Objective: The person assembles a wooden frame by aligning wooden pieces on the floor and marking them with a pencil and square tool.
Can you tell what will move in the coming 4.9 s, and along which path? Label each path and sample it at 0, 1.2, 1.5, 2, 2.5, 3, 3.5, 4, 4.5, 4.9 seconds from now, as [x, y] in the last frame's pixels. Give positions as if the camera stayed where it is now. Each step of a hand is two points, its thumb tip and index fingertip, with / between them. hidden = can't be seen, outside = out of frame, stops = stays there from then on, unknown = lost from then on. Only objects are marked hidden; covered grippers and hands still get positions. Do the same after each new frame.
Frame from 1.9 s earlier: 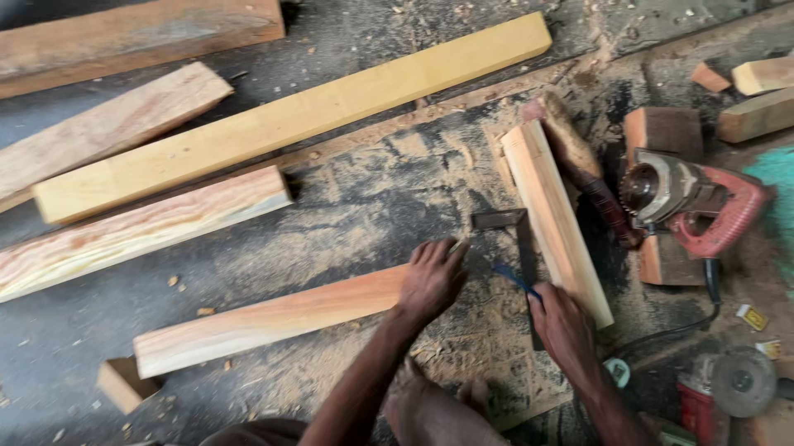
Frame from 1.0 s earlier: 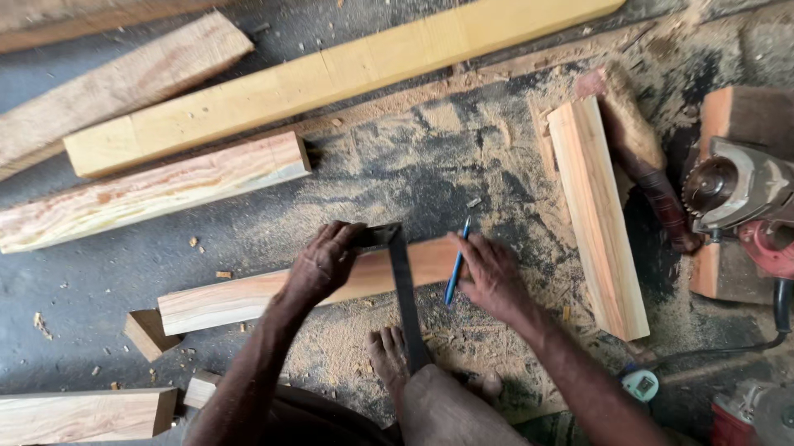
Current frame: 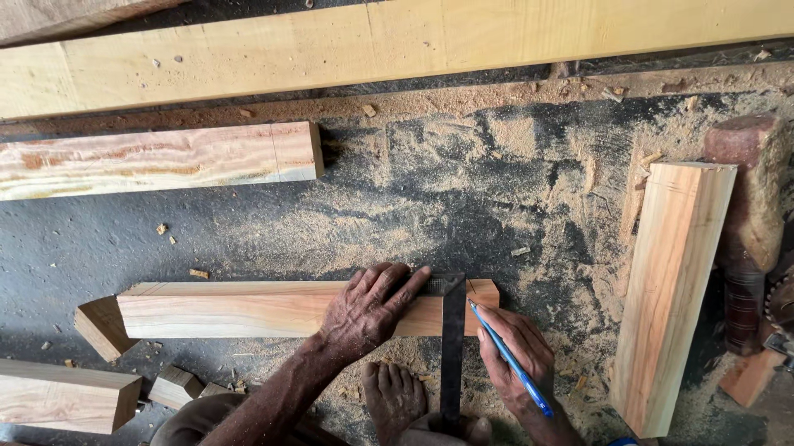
pale pinkish wooden plank: [308, 310] [310, 315] [312, 313] [308, 317] [302, 346] [300, 299] [302, 276] [302, 272] [304, 275] [296, 283]
black metal try square: [453, 328] [455, 331] [456, 331] [456, 332] [432, 332] [455, 307] [467, 307] stops
blue pen: [511, 359] [511, 357] [510, 360] [513, 353] [504, 336] [526, 301] [540, 339] [524, 335] [533, 336] [509, 348]
left hand: [396, 304]/[425, 267] [399, 306]/[427, 269] [402, 303]/[428, 267] [404, 295]/[425, 262] [373, 290]/[396, 267] [416, 258]/[424, 231] [409, 278]/[429, 238] [414, 275]/[431, 236] [411, 272]/[431, 232] [409, 259]/[426, 224]
right hand: [482, 327]/[483, 308] [482, 329]/[485, 308] [483, 332]/[483, 313] [482, 327]/[479, 311] [485, 349]/[498, 308] [504, 290]/[506, 259] [503, 304]/[504, 286] [488, 301]/[494, 280] [495, 297]/[495, 280] [474, 344]/[465, 331]

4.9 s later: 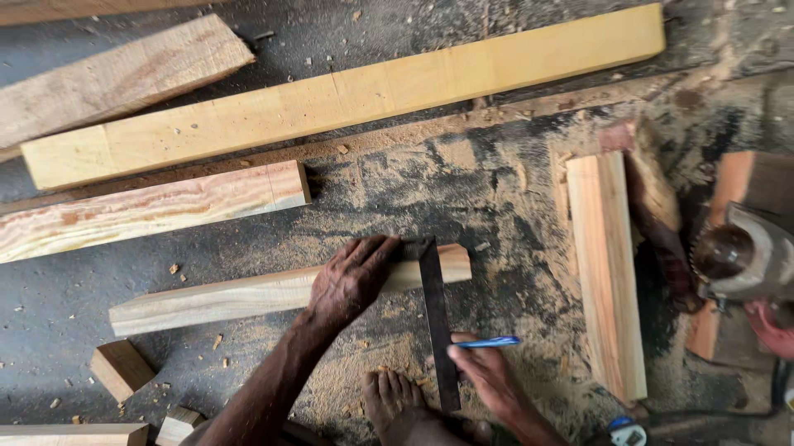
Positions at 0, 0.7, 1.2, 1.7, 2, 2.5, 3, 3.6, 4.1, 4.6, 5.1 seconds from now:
pale pinkish wooden plank: [292, 290] [54, 206] [296, 296] [281, 260] [284, 277] [284, 277] [284, 277] [284, 277] [284, 277] [278, 299] [290, 321]
black metal try square: [435, 304] [625, 270] [513, 275] [455, 261] [430, 271] [429, 275] [427, 278] [426, 273] [428, 271] [416, 289] [435, 322]
blue pen: [484, 343] [650, 367] [553, 348] [503, 308] [469, 317] [516, 328] [472, 251] [466, 278] [471, 287] [466, 273] [488, 308]
left hand: [385, 269]/[395, 235] [147, 250]/[149, 215] [335, 308]/[305, 268] [376, 232]/[344, 186] [383, 210]/[378, 202] [390, 235]/[386, 211] [390, 237]/[386, 215] [392, 236]/[387, 210] [390, 232]/[386, 205] [361, 246]/[357, 230] [397, 279]/[398, 255]
right hand: [453, 343]/[444, 336] [597, 318]/[583, 314] [513, 325]/[504, 314] [466, 307]/[457, 298] [442, 317]/[434, 308] [487, 315]/[480, 298] [452, 250]/[448, 234] [450, 282]/[451, 273] [455, 279]/[451, 265] [445, 283]/[457, 252] [473, 300]/[475, 283]

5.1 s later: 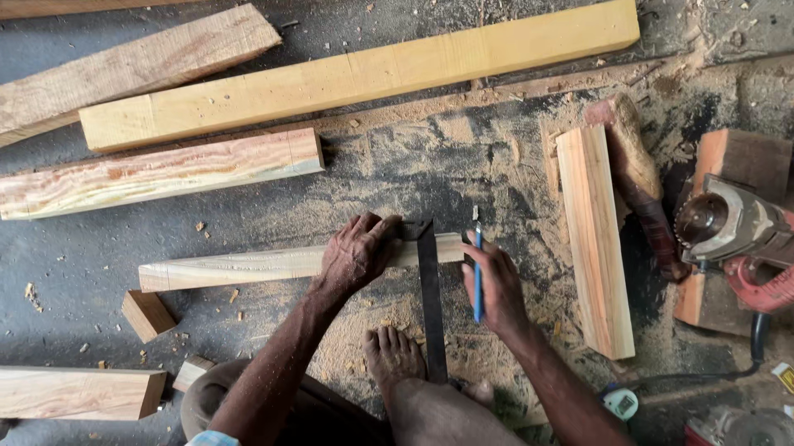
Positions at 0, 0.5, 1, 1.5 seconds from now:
blue pen: [478, 273] [470, 254] [473, 277] [481, 311]
right hand: [465, 267]/[466, 248] [449, 252]/[447, 240] [453, 280]/[451, 270] [458, 308]/[449, 298]

